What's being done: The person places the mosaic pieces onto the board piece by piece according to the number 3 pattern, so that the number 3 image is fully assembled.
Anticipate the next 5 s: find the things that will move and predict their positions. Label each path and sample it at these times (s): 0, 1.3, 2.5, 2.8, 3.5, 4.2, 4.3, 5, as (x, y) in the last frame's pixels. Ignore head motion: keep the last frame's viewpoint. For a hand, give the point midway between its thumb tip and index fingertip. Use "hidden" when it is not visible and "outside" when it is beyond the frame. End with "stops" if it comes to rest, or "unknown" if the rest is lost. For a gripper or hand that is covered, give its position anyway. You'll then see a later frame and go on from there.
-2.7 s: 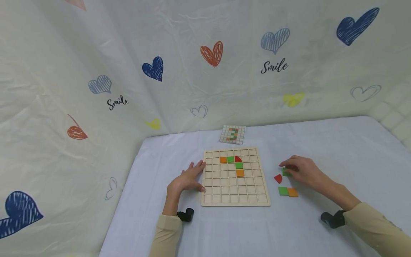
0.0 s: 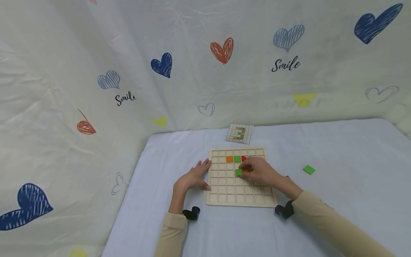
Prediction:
green square tile: (291, 193) (291, 193) (291, 193) (291, 193) (292, 190) (284, 187) (282, 186) (263, 180)
right hand: (246, 174) (263, 173) (289, 183) (295, 189) (297, 193) (289, 185) (288, 184) (269, 182)

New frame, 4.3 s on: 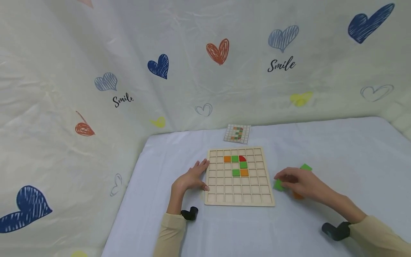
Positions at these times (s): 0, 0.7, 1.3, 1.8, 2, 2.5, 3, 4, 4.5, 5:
green square tile: (279, 185) (260, 180) (247, 180) stops
red quarter-circle tile: (283, 178) (283, 178) (283, 178) (283, 178) (283, 178) hidden hidden (283, 178) (282, 178) (270, 181)
right hand: (284, 183) (267, 181) (255, 181) (252, 182) (253, 181) (264, 180) (281, 182) (290, 180) (286, 178) (276, 181)

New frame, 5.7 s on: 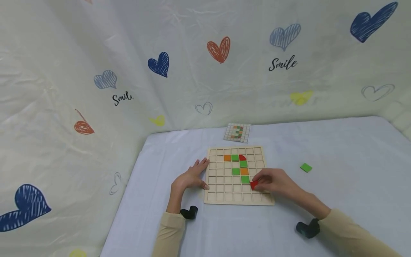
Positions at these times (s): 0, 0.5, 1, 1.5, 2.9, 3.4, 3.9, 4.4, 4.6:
red quarter-circle tile: (254, 185) (246, 187) stops
green square tile: (306, 168) (306, 168) (306, 168) (306, 168) (306, 168) (306, 166) (304, 166) (294, 169) (286, 168)
right hand: (259, 186) (253, 187) (251, 188) (251, 188) (293, 179) (310, 167) (310, 167) (301, 167) (295, 168)

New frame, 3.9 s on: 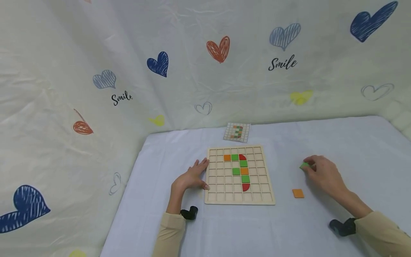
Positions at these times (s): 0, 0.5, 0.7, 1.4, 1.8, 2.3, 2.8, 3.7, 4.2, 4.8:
green square tile: (304, 166) (294, 168) (286, 168) (266, 171) (254, 178) (241, 186) (237, 187) stops
right hand: (310, 167) (301, 166) (294, 168) (274, 172) (262, 179) (248, 188) (244, 189) (258, 183) (275, 186) (299, 193)

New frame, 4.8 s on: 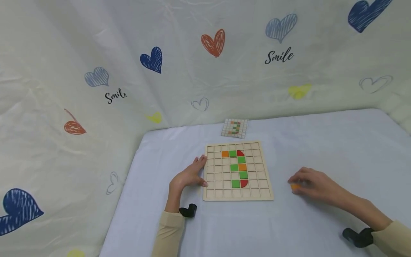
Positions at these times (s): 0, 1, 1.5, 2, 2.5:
orange square tile: (295, 187) (287, 187) (272, 186) (258, 184) (244, 183)
right hand: (298, 188) (292, 185) (280, 186) (266, 184) (251, 183)

